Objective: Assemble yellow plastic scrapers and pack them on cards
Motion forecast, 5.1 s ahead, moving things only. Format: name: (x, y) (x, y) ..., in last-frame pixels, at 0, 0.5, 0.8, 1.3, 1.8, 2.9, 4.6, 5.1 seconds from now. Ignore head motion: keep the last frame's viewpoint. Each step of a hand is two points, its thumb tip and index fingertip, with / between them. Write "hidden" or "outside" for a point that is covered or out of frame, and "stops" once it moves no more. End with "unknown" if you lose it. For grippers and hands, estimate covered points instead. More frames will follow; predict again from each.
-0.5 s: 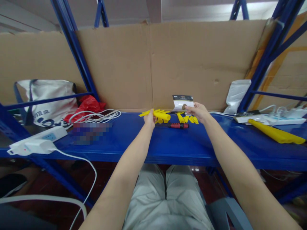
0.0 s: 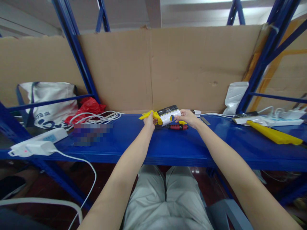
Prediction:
yellow plastic scraper: (156, 118) (168, 121) (176, 124) (178, 126) (179, 126) (182, 127) hidden (255, 130)
black and white packaging card: (169, 114) (167, 113) (170, 110) (172, 108) (171, 111) (169, 114) hidden (238, 118)
right hand: (173, 118)/(176, 115) (172, 115)/(176, 114) (173, 113)/(179, 112) (175, 110)/(182, 111) (176, 113)/(180, 112) (173, 122)/(170, 120) unknown

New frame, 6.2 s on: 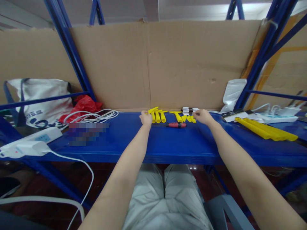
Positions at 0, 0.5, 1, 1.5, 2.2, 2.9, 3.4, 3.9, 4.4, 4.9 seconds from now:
yellow plastic scraper: (152, 114) (167, 108) (179, 114) (163, 121) (161, 125) stops
thin metal blade: hidden hidden hidden hidden (202, 118) (203, 117) (199, 108) (174, 115) stops
left hand: (148, 115)/(148, 112) (160, 111)/(161, 109) (174, 118)/(173, 112) (172, 119)/(172, 116) (171, 121)/(169, 122) (172, 122)/(170, 122) (172, 122)/(170, 122) (170, 119)/(167, 118) stops
right hand: (194, 114)/(192, 116) (194, 103)/(190, 106) (191, 109)/(191, 107) (178, 115)/(175, 113) (200, 115)/(209, 118) (201, 117)/(207, 117) (199, 108)/(199, 111) (179, 116)/(183, 117) (179, 118)/(181, 119) (178, 118)/(181, 119)

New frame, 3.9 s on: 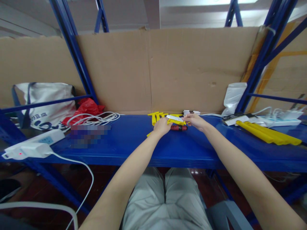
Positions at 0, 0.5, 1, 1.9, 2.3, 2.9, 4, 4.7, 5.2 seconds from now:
thin metal blade: (175, 118) (175, 119) (175, 118) (176, 118) (180, 119) (186, 122) (180, 121) stops
left hand: (171, 123)/(168, 121) (171, 122)/(168, 121) (171, 122)/(169, 120) (174, 124)/(178, 119) (176, 124)/(180, 119) (179, 125)/(183, 120) (175, 124)/(177, 119) stops
right hand: (180, 119)/(184, 120) (180, 121)/(182, 122) (180, 121)/(182, 123) (180, 122)/(183, 122) (181, 120)/(184, 121) (189, 116)/(189, 118) (187, 125)/(182, 125) (185, 123)/(183, 124) (186, 126)/(183, 125)

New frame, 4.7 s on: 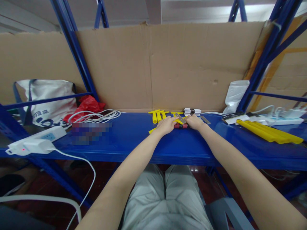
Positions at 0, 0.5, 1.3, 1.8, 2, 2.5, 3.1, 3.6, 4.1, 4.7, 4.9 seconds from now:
small yellow clamp plate: hidden hidden hidden (190, 118) (191, 119) (193, 114) (186, 116) (181, 120) stops
right hand: (186, 121)/(184, 122) (187, 124)/(183, 123) (185, 123)/(186, 121) (192, 120)/(191, 120) (195, 114)/(193, 114) (192, 108)/(195, 102) (183, 113)/(186, 115) (178, 116)/(183, 120) (180, 116)/(185, 117) (196, 116)/(192, 114) (200, 120)/(194, 117)

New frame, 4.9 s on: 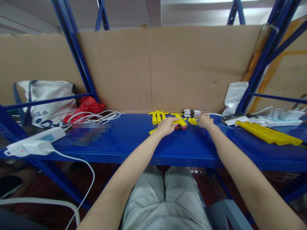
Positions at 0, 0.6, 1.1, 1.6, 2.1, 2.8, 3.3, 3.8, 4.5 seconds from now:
tiny metal screw: hidden hidden hidden hidden (198, 117) (183, 121) (184, 122) (184, 122) hidden
left hand: (177, 123)/(179, 119) (177, 125)/(179, 121) (177, 125)/(180, 122) (178, 125)/(180, 122) (178, 125)/(180, 122) (180, 128)/(182, 125) (180, 128)/(181, 126) (180, 128)/(182, 126) (177, 124)/(179, 119)
right hand: (200, 121)/(194, 118) (203, 123)/(199, 120) (200, 122)/(196, 119) (199, 121)/(197, 122) (197, 120)/(196, 121) (183, 119)/(182, 121) stops

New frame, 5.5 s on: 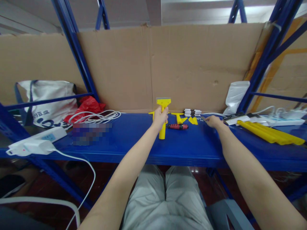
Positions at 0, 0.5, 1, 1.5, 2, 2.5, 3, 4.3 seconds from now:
yellow plastic scraper: (163, 118) (166, 129) (166, 131) (166, 132) (166, 131) (166, 131) (167, 132) (164, 130)
small yellow clamp plate: (164, 103) (167, 115) (172, 118) (173, 118) (173, 118) (174, 118) (174, 117) (168, 116)
left hand: (168, 108)/(167, 109) (172, 118)/(169, 117) (176, 121)/(174, 120) (176, 122)/(174, 120) (176, 121)/(175, 120) (175, 122)/(175, 120) (177, 123)/(176, 121) (172, 120)/(172, 118)
right hand: (204, 122)/(202, 121) (202, 122)/(200, 121) (200, 121)/(200, 122) (199, 123)/(199, 122) (201, 123)/(198, 123) (181, 118)/(183, 116) (180, 121)/(181, 117) unknown

